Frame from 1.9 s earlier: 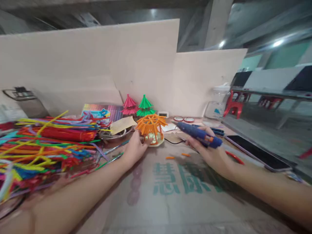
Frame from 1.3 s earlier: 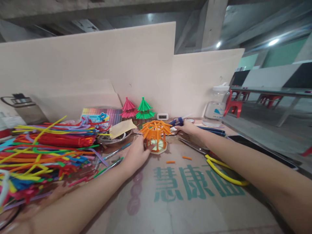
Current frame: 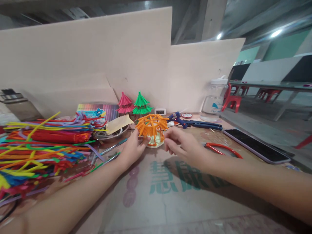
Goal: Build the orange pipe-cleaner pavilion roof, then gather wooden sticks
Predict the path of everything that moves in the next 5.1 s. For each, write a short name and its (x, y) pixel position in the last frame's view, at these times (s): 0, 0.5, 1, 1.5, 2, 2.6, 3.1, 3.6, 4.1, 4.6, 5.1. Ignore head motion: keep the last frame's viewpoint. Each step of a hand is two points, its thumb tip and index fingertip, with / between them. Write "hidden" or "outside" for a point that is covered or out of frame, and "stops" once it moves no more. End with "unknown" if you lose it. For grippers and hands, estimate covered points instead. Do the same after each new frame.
short orange pipe-cleaner piece: (183, 152) (183, 152) (183, 152) (183, 152) (183, 152) (183, 152) (181, 152) (179, 147) (177, 136) hidden hidden
long orange pipe cleaner: hidden hidden hidden hidden hidden hidden hidden hidden hidden (231, 106) (194, 105)
right hand: (163, 142)/(164, 145) (163, 134)/(166, 138) (163, 134)/(167, 143) (163, 137)/(166, 148) (165, 138)/(167, 139) (176, 129)/(181, 136) (184, 150)/(183, 154) (182, 147)/(179, 148) (175, 140)/(179, 143) (176, 144)/(176, 145) (181, 133)/(181, 135)

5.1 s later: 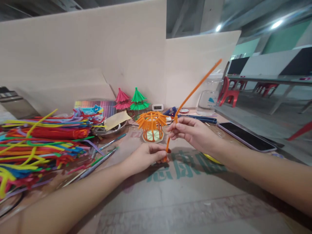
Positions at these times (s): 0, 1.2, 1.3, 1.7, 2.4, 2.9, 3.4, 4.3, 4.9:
long orange pipe cleaner: (187, 99) (182, 118) (182, 111) (189, 120) (192, 124) (192, 122) (193, 118) (187, 112) (185, 111)
left hand: (172, 155)/(170, 159) (167, 148)/(165, 151) (166, 146)/(165, 150) (168, 150)/(167, 155) (171, 154)/(174, 148) (171, 156)/(171, 160) (171, 157)/(172, 162) (170, 153)/(171, 162) (172, 158)/(171, 170)
right hand: (174, 126)/(175, 128) (161, 151)/(165, 154) (163, 147)/(165, 147) (162, 148)/(166, 149) (166, 139)/(171, 143) (164, 144)/(169, 147) (165, 143)/(169, 146) (163, 142)/(165, 149) (168, 135)/(168, 145)

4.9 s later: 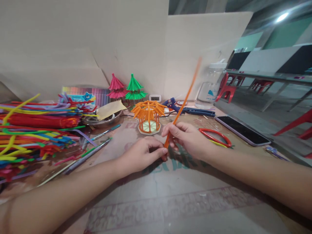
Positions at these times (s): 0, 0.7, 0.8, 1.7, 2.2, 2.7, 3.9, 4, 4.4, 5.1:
long orange pipe cleaner: (186, 100) (169, 102) (169, 91) (188, 74) (179, 83) (180, 92) (167, 104) (168, 106) (168, 98) (195, 84)
left hand: (169, 150)/(166, 162) (166, 145)/(165, 155) (166, 145)/(165, 155) (166, 146)/(169, 152) (167, 147)/(168, 153) (166, 145)/(166, 149) (166, 147)/(161, 140) (165, 146)/(161, 140) (166, 147)/(163, 136) (163, 139)/(162, 145)
right hand: (166, 125)/(165, 137) (159, 140)/(158, 143) (160, 140)/(159, 143) (158, 138)/(164, 142) (157, 140)/(166, 144) (158, 138)/(167, 145) (157, 141)/(164, 146) (157, 141)/(164, 145) (158, 139)/(163, 142) (159, 137)/(159, 142)

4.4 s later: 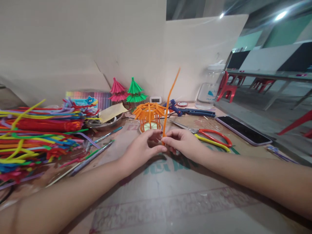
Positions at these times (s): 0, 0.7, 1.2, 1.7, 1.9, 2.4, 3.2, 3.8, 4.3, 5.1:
long orange pipe cleaner: (168, 100) (193, 87) (199, 79) (173, 81) (175, 84) (172, 71) (169, 107) (167, 107) (170, 106) (173, 105)
left hand: (167, 148)/(164, 137) (164, 140)/(163, 146) (164, 143)/(163, 149) (165, 144)/(164, 153) (165, 144)/(164, 154) (165, 145)/(162, 155) (166, 147)/(168, 151) (164, 147)/(159, 146) (163, 145)/(158, 146) (165, 140)/(165, 138)

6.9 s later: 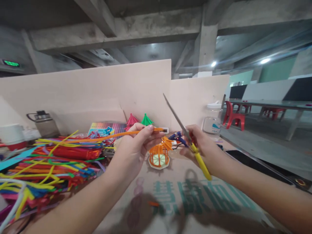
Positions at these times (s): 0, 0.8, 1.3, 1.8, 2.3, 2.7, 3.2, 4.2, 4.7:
short orange pipe-cleaner piece: (154, 203) (154, 203) (154, 203) (154, 203) (154, 203) (154, 203) (169, 177) hidden hidden
long orange pipe cleaner: (115, 135) (123, 140) (123, 141) (136, 133) (152, 107) (166, 102) (160, 106) (172, 123) (203, 128)
red and yellow handled scissors: (192, 144) (192, 144) (192, 145) (197, 134) (205, 161) (208, 163) stops
left hand: (159, 125)/(147, 133) (171, 135)/(159, 138) (170, 135)/(159, 138) (175, 135)/(166, 140) (176, 147)/(171, 145) (174, 142)/(170, 145) (175, 142)/(169, 147) (186, 168)/(184, 172) (189, 172)/(188, 176)
right hand: (176, 148)/(179, 138) (181, 153)/(184, 138) (182, 154)/(184, 139) (186, 137)/(192, 136) (207, 163)/(210, 164) (168, 195)/(169, 189) (171, 171)/(172, 173) (178, 178)/(178, 170) (182, 168)/(185, 169)

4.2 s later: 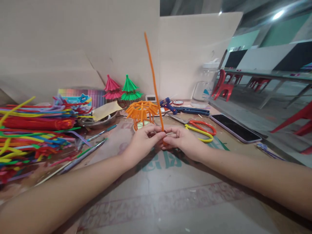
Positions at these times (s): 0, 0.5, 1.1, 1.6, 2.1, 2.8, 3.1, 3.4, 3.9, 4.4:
long orange pipe cleaner: (155, 81) (191, 88) (187, 75) (160, 87) (169, 112) (173, 85) (180, 102) (179, 109) (179, 107) (183, 105)
left hand: (168, 132)/(165, 136) (171, 135)/(169, 140) (168, 136)/(168, 142) (168, 135)/(167, 143) (168, 137)/(169, 144) (170, 136)/(168, 143) (171, 140)/(171, 141) stops
right hand: (158, 141)/(160, 135) (163, 133)/(167, 133) (164, 131)/(168, 131) (163, 132)/(162, 132) (163, 130)/(167, 135) (162, 133)/(165, 134) (163, 129)/(170, 134) stops

